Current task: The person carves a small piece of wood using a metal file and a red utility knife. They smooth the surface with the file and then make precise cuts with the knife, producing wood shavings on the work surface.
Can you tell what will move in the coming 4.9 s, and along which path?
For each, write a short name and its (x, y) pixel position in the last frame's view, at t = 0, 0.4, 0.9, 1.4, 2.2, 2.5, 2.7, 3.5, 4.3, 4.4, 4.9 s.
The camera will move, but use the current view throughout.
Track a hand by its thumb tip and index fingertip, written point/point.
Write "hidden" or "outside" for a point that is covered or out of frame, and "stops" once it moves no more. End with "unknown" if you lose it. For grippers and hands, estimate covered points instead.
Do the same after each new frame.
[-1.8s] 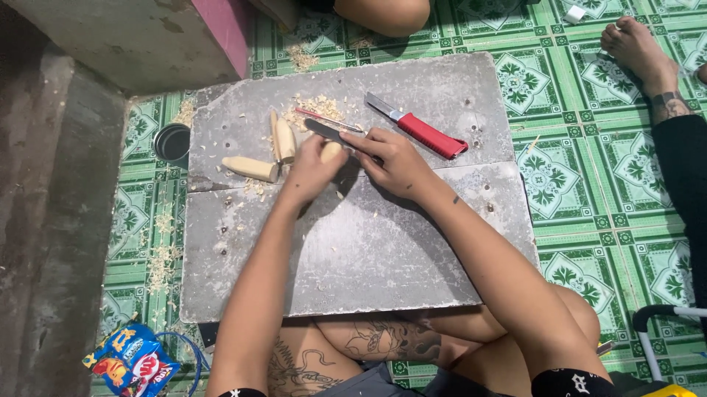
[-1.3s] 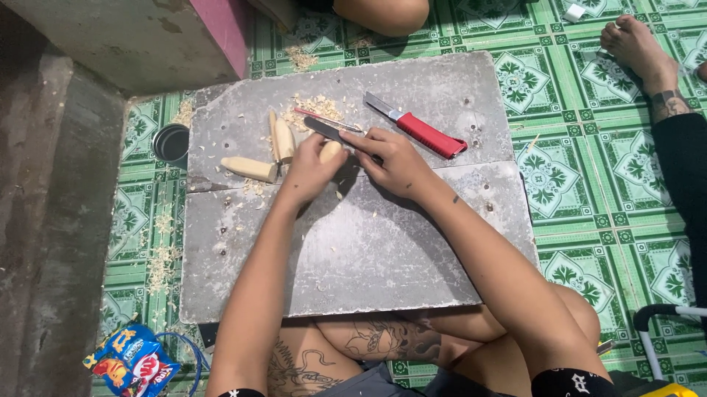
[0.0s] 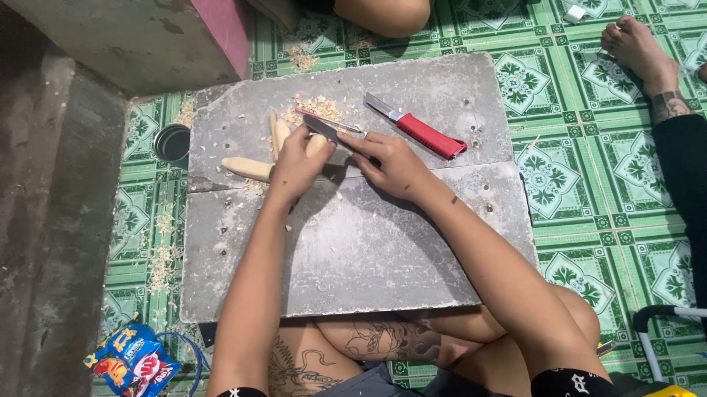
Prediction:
flat dark metal file: (335, 135) (334, 133) (361, 109) (363, 110) (352, 139) (348, 138) (352, 140) (342, 140) stops
left hand: (337, 145)/(329, 139) (335, 142)/(329, 130) (328, 138)/(325, 127) (329, 135)/(323, 119) (332, 148)/(332, 120) (325, 146)/(328, 116) (336, 152)/(340, 122) (325, 150)/(329, 121) (326, 144)/(328, 111) (334, 151)/(338, 118) (341, 156)/(347, 123)
right hand: (357, 155)/(339, 135) (357, 154)/(339, 133) (369, 130)/(366, 95) (369, 130)/(366, 101) (359, 146)/(346, 128) stops

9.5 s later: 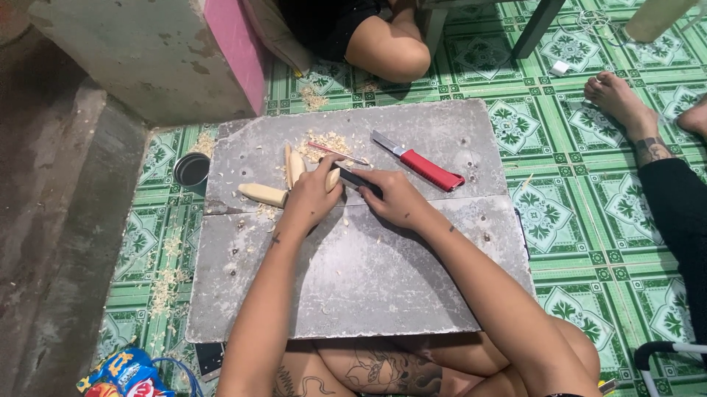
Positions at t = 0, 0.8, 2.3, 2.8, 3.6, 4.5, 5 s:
flat dark metal file: (352, 178) (354, 179) (356, 179) (353, 178) (357, 166) (354, 177) (363, 193)
small tapered piece of pale wood: (331, 179) (332, 178) (348, 187) (329, 178) (327, 171) stops
left hand: (340, 186)/(346, 160) (341, 184)/(346, 162) (355, 196)/(359, 171) (336, 185)/(339, 158) (339, 175)/(338, 152) (337, 172)/(335, 160) (338, 174)/(334, 150)
right hand: (360, 187)/(350, 169) (359, 188)/(351, 169) (361, 187)/(353, 170) (361, 187)/(352, 170) (372, 176)/(361, 159) (370, 187)/(362, 174) (379, 178)/(376, 162)

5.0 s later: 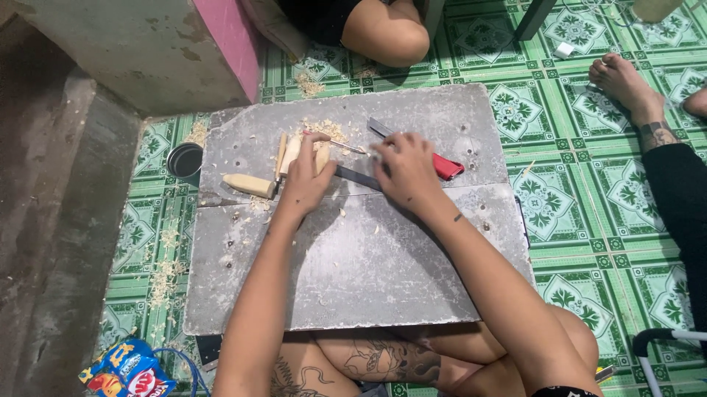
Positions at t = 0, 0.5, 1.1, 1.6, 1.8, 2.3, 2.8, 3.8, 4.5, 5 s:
red utility knife: (437, 162) (405, 152) (355, 172) (353, 182) (356, 176) (359, 182) (358, 174) (359, 178) (364, 177) (369, 170)
small tapered piece of pale wood: (321, 159) (325, 161) (327, 166) (333, 163) (331, 171) (337, 165) (333, 172) (333, 164) (342, 176) (334, 167)
left hand: (334, 163)/(330, 138) (338, 165)/(333, 148) (353, 175)/(341, 150) (357, 182)/(350, 168) (358, 178)/(349, 168) (360, 186)/(353, 172) (358, 173)/(341, 180) (367, 180)/(349, 176) (375, 186)/(354, 176) (360, 179)/(350, 160)
right hand: (377, 167)/(373, 150) (403, 155)/(402, 131) (361, 179)/(352, 150) (360, 187)/(347, 160) (364, 182)/(353, 154) (362, 189)/(348, 161) (366, 179)/(355, 152) (364, 184)/(349, 156) (366, 187)/(349, 156) (364, 178)/(357, 153)

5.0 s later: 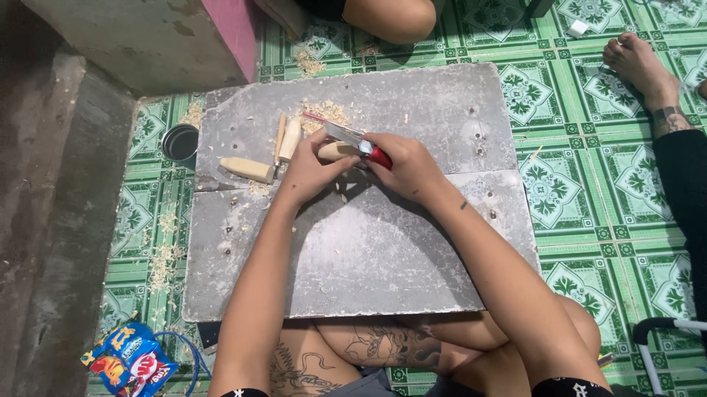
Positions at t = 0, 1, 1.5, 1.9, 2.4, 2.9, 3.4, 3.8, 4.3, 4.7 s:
red utility knife: (377, 154) (379, 149) (371, 162) (370, 164) stops
left hand: (362, 164)/(352, 143) (341, 142)/(339, 137) (348, 160)/(350, 147) (349, 165)/(353, 151) (361, 169)/(348, 163) (370, 173)/(350, 168) (369, 170)/(345, 170) (370, 170)/(346, 170) (369, 166)/(344, 163) (370, 177)/(349, 170)
right hand: (367, 163)/(359, 136) (369, 155)/(364, 133) (358, 165)/(355, 146) (358, 168)/(357, 151) (363, 172)/(360, 158) (364, 178)/(361, 162) (366, 176)/(364, 162) (365, 175)/(367, 163) (362, 169)/(362, 153) (362, 174)/(361, 162)

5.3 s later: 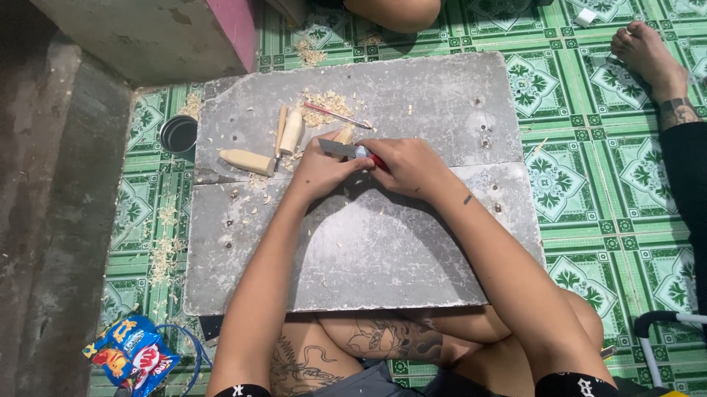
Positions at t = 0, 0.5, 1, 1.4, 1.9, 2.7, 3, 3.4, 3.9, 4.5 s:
left hand: (377, 163)/(352, 159) (375, 156)/(347, 158) (374, 160)/(345, 158) (375, 167)/(353, 161) (377, 158)/(351, 160) (375, 164)/(349, 160) (369, 162)/(347, 160) (375, 159)/(346, 160) (373, 148)/(341, 149) (375, 163)/(353, 159)

